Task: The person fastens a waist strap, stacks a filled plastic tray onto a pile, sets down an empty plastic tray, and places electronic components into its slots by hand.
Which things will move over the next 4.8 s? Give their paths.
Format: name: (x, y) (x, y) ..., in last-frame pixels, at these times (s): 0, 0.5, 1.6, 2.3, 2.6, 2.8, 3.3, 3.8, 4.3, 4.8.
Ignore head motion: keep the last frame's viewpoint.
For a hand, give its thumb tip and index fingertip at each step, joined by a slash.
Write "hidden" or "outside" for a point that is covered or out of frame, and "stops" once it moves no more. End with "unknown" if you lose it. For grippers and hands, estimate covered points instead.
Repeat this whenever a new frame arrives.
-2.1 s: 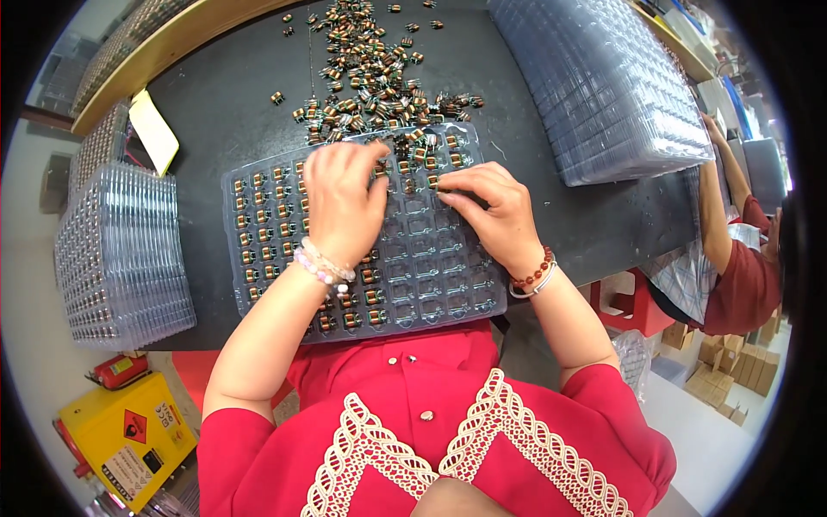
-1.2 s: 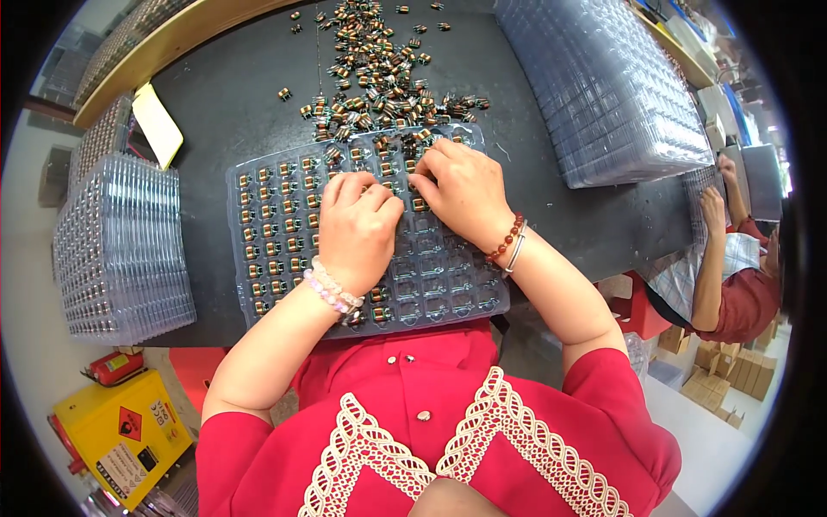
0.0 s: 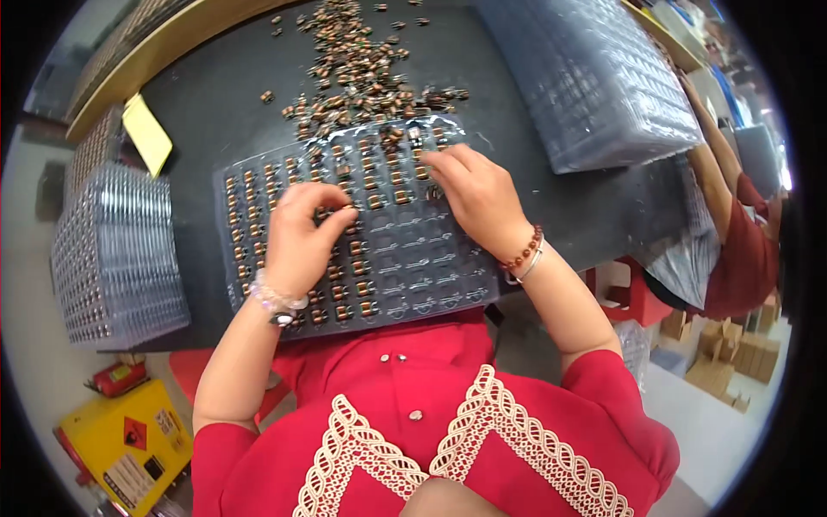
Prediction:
left hand: (350, 215)/(343, 204) (375, 194)/(371, 187) (400, 218)/(394, 211) (385, 155)/(377, 143) (379, 159)/(377, 142) (408, 209)/(420, 188) (385, 141)/(379, 128) (370, 219)/(366, 199) (373, 236)/(375, 223) (336, 173)/(344, 162)
right hand: (438, 176)/(430, 161) (428, 197)/(431, 188) (435, 153)/(435, 142) (450, 177)/(449, 169) (419, 149)/(409, 138) (436, 153)/(431, 142) (461, 209)/(466, 207) (422, 114)/(425, 108) (423, 143)/(419, 135) (414, 239)/(415, 228)

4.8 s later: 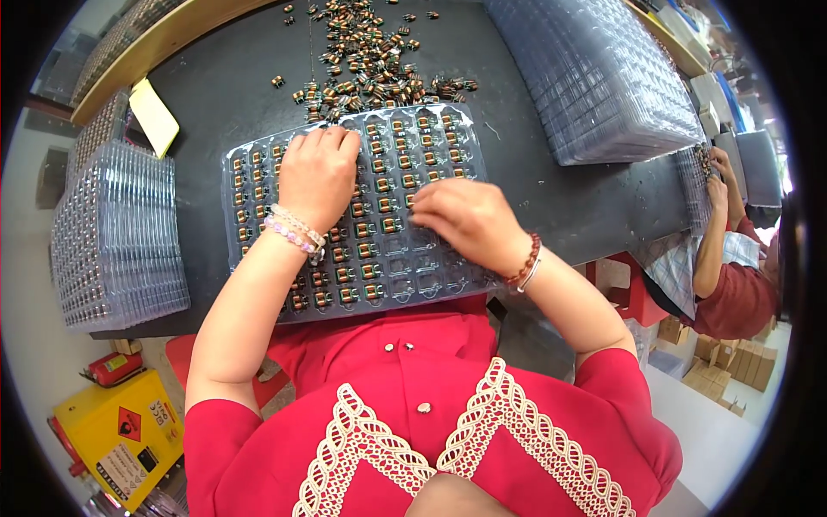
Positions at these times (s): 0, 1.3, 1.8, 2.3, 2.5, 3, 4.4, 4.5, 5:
handful of copper coil components: hidden (371, 97) (363, 89) (386, 137) (410, 163) stops
left hand: (343, 153)/(352, 143) (416, 244)/(412, 240) (364, 115)/(345, 81) (379, 158)/(385, 131) (360, 153)/(362, 135) (364, 208)/(363, 190) (383, 202)/(390, 177) (393, 210)/(394, 194) (462, 209)/(458, 203)
right hand: (420, 220)/(421, 208) (427, 92)/(429, 82) (378, 109)/(375, 74) (414, 150)/(403, 134) (429, 154)/(423, 141) (444, 162)/(431, 146) (448, 209)/(457, 205) (449, 187)/(453, 178) (479, 182)/(478, 162)

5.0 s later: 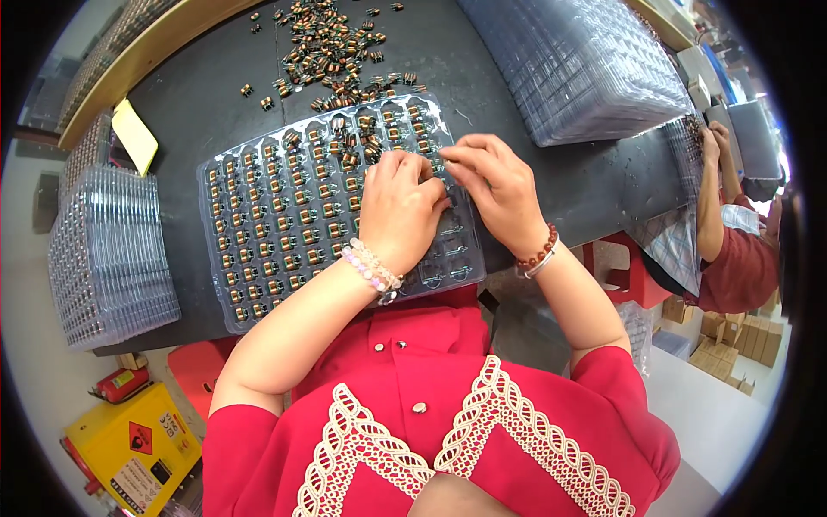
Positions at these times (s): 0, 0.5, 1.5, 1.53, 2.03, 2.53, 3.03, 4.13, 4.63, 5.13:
left hand: (440, 201)/(435, 195) (392, 217)/(390, 203) (420, 230)/(416, 222) (420, 230)/(415, 222) (375, 182)/(375, 167) (366, 184)/(369, 171) (381, 185)/(384, 171) (370, 256)/(367, 254) (387, 209)/(381, 201) (370, 206)/(367, 194)
right hand: (453, 171)/(450, 150) (446, 221)/(453, 214) (410, 165)/(408, 157) (411, 165)/(409, 158) (431, 171)/(417, 156) (464, 235)/(462, 228) (404, 168)/(395, 157) (434, 246)/(446, 243) (399, 178)/(396, 160) (392, 170)/(384, 156)

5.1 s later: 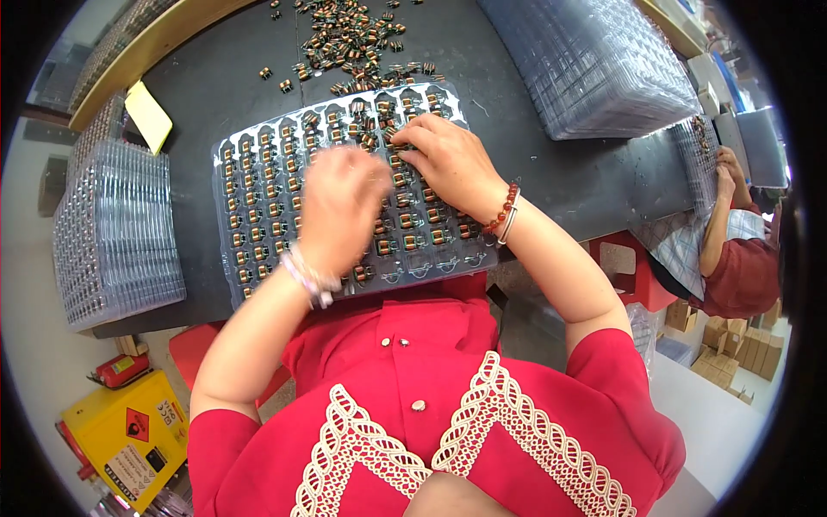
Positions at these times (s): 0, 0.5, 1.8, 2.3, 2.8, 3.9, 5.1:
left hand: (384, 189)/(382, 177) (364, 218)/(368, 205) (448, 253)/(451, 244) (428, 246)/(431, 241) (352, 126)/(350, 113) (282, 78)/(293, 72) (326, 67)/(327, 47)
right hand: (406, 155)/(399, 141) (422, 225)/(414, 210) (404, 133)/(395, 116) (480, 267)/(470, 249) (477, 266)/(468, 249) (414, 95)/(406, 85) (585, 19)/(594, 21)

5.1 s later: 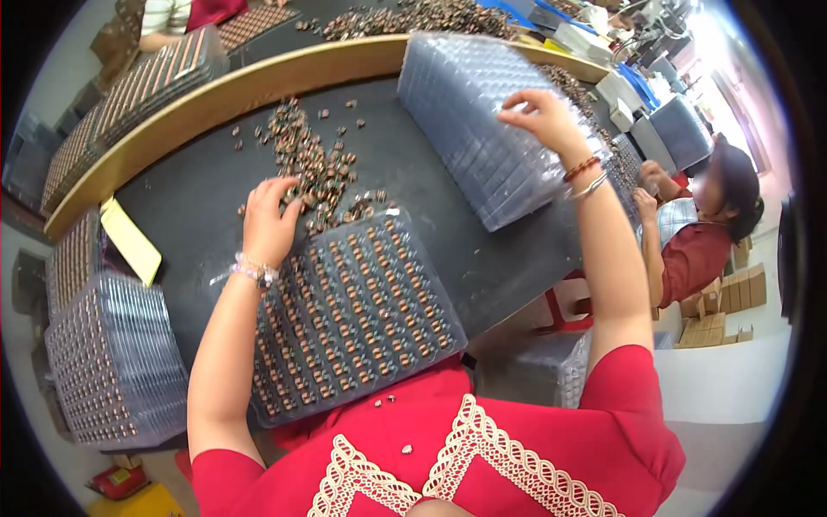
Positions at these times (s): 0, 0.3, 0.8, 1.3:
empty clear plastic tray: (507, 110) (514, 92) (549, 59) (373, 266)
left hand: (296, 202)/(293, 182) (246, 220)/(243, 207) (217, 252)/(214, 238) (117, 239)/(178, 193)
right hand: (503, 115)/(510, 112) (510, 102)/(506, 100) (595, 17)/(592, 12) outside

